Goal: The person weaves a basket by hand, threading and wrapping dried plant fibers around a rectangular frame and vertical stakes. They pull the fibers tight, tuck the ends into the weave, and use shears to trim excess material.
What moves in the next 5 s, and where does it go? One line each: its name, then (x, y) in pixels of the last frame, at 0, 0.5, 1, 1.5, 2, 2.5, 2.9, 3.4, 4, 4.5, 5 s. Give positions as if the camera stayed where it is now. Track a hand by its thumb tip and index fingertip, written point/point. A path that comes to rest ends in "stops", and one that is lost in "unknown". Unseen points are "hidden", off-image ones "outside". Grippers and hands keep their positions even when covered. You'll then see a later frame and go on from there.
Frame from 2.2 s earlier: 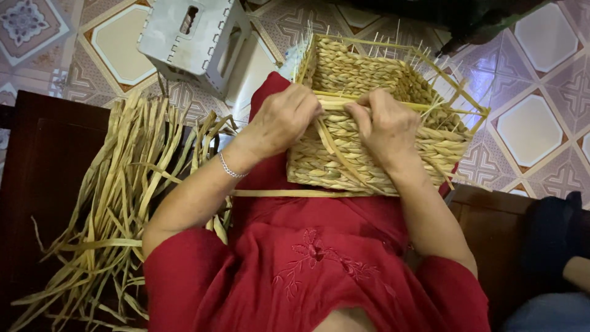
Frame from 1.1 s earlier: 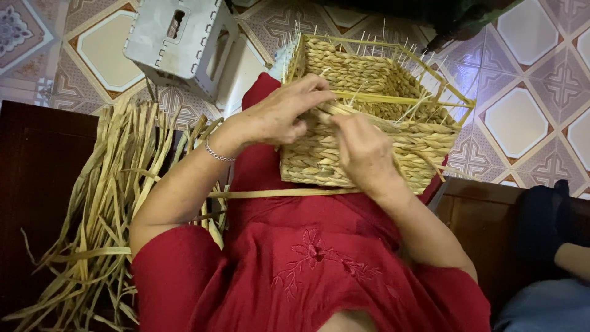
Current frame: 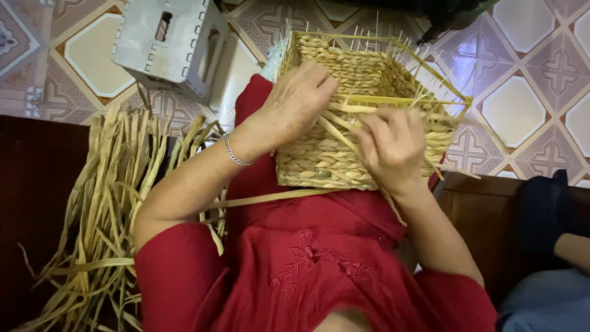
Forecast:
woven basket with yellow frame: (367, 113) (365, 113) (346, 110) (362, 109) (370, 113) (370, 113) (370, 113) (370, 113) (371, 113) (370, 114) (366, 117)
long dried fiber strand: hidden hidden hidden (165, 134) (296, 153) (377, 103) (403, 97) (441, 148) (420, 144) (409, 132) (412, 117)
left hand: (324, 97)/(324, 88) (325, 101)/(334, 78) (207, 127)/(199, 127) (170, 139)/(174, 146) (313, 191)/(314, 178) (348, 96)/(333, 91) (378, 87)/(373, 79) (394, 131)/(391, 114) (321, 107)/(321, 98) (316, 126)/(311, 122) (321, 104)/(329, 92)
right hand: (355, 122)/(366, 117) (381, 148)/(382, 140) (370, 137)/(369, 130) (354, 144)/(358, 141) (314, 193)/(313, 163) (392, 117)/(376, 111) (426, 102)/(406, 107) (485, 144)/(458, 141) (385, 132)/(378, 124) (328, 108)/(331, 108) (343, 157)/(359, 140)

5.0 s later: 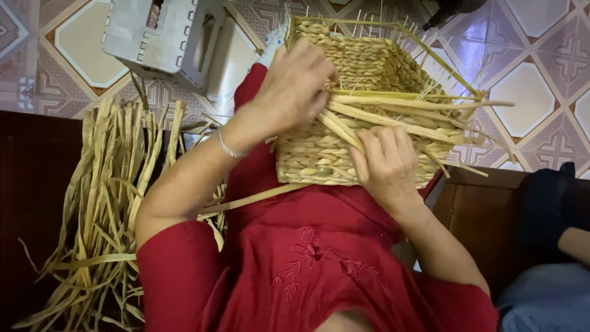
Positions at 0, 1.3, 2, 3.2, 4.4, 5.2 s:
woven basket with yellow frame: (371, 105) (396, 125) (389, 116) (379, 113) (385, 113) (388, 114)
left hand: (322, 92)/(330, 79) (339, 105)/(341, 106) (342, 107)/(362, 96) (327, 64)/(321, 70) (330, 85)/(341, 91) (308, 28)/(305, 21)
right hand: (346, 147)/(363, 130) (352, 127)/(354, 117) (349, 128)/(357, 108) (338, 134)/(338, 124) stops

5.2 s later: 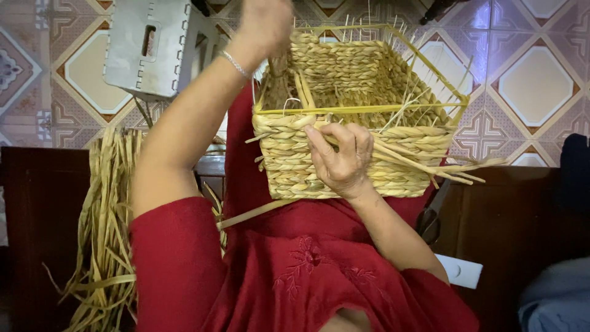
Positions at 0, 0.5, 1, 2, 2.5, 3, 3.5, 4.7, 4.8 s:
left hand: (283, 38)/(280, 31) (322, 99)/(303, 104) (335, 101)/(333, 98) (310, 123)/(321, 90) (311, 119)/(306, 91) (322, 138)/(325, 131) (296, 113)/(310, 117) (294, 53)/(313, 46) (325, 64)/(337, 59)
right hand: (314, 138)/(308, 125) (313, 139)/(310, 126) (323, 140)/(324, 137) (346, 120)/(356, 119) (376, 132)/(407, 137) (365, 243)/(337, 211) (366, 154)/(370, 143) (361, 111)/(383, 112) (358, 112)/(388, 105)

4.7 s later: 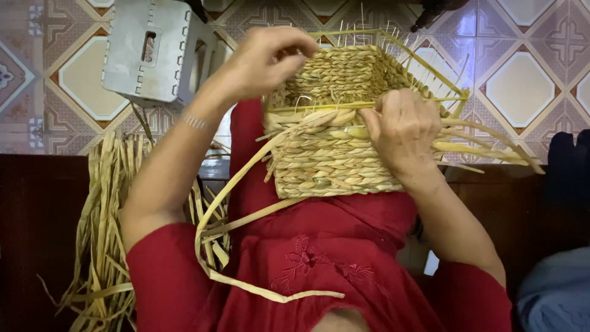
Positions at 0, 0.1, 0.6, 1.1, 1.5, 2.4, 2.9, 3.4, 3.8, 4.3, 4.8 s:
woven basket with yellow frame: (360, 115) (360, 116) (359, 115) (359, 114) (363, 111) (356, 115) (354, 114) (355, 112) (355, 111) (355, 111) (348, 106)
left hand: (299, 55)/(317, 48) (328, 65)/(338, 62) (344, 114)/(348, 115) (337, 97)/(342, 93) (328, 56)/(324, 61) (277, 36)/(287, 28) (299, 71)/(294, 66) (279, 44)/(281, 44) (257, 36)/(265, 27) (254, 46)/(258, 56) (256, 31)/(269, 46)
right hand: (361, 111)/(383, 112) (358, 111)/(388, 104) (350, 118)/(360, 114) (328, 138)/(318, 117) (319, 139)/(319, 124) (317, 143)/(304, 116) (314, 137)/(298, 115) (311, 138)/(311, 114) (350, 105)/(338, 95) (310, 91)/(308, 89) (339, 87)/(329, 84)

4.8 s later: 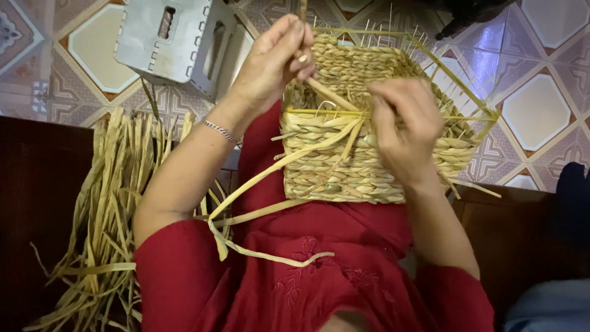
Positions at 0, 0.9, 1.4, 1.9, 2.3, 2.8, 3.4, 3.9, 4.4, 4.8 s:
left hand: (299, 27)/(309, 45) (322, 106)/(324, 106) (318, 123)/(322, 121) (314, 130)/(310, 126) (324, 120)/(318, 118) (398, 81)/(397, 76) (313, 101)/(326, 103) (310, 187)/(329, 179) (333, 129)/(335, 113) (328, 155)/(332, 125)
right hand: (376, 98)/(366, 93) (326, 153)/(325, 125) (326, 153)/(329, 124) (328, 152)/(329, 130) (351, 140)/(362, 110) (356, 138)/(367, 110) (358, 122)/(360, 119) (355, 111)/(348, 110) (354, 115)/(345, 108) (333, 112)/(332, 105)

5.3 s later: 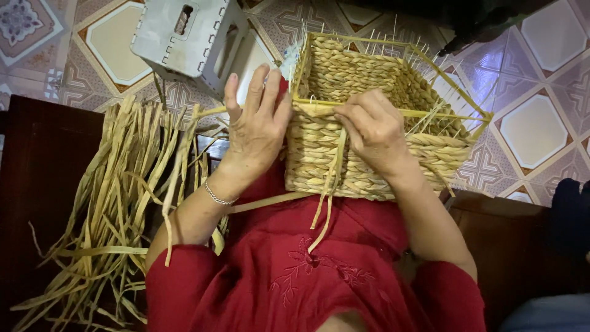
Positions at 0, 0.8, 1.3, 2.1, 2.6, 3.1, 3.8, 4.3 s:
left hand: (293, 113)/(287, 88) (331, 174)/(346, 167) (299, 112)/(298, 106) (331, 129)/(330, 125) (304, 124)/(303, 97) (297, 116)/(288, 111) (276, 147)/(279, 132) (246, 104)/(246, 93)
right hand: (336, 113)/(340, 111) (341, 94)/(342, 99) (335, 117)/(330, 103) (348, 106)/(348, 107) (330, 120)/(330, 113) (333, 96)/(353, 83) (321, 128)/(315, 113) (328, 127)/(323, 122)

